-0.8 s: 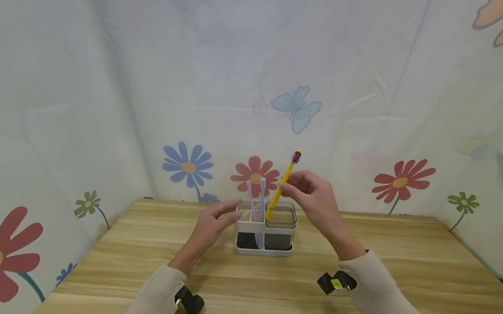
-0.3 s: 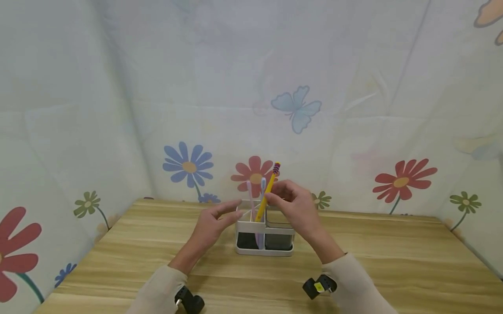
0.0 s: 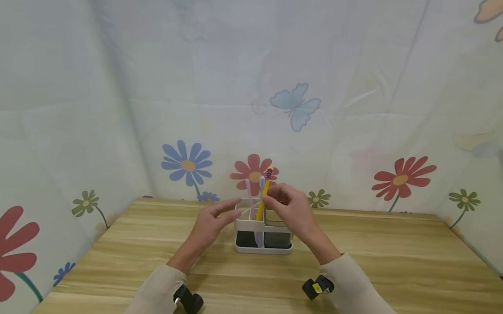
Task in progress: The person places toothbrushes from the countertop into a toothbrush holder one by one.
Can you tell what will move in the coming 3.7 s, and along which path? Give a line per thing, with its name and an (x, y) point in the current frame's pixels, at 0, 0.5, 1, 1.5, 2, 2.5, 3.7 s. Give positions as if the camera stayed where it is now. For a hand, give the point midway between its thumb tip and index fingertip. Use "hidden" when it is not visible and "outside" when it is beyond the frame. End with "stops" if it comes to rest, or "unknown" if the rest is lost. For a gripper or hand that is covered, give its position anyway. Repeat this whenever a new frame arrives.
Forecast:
yellow toothbrush: (263, 200) (262, 206) (261, 208) (260, 213) (261, 213) (261, 216) hidden
right hand: (258, 196) (258, 201) (256, 204) (254, 208) (255, 210) (256, 213) unknown

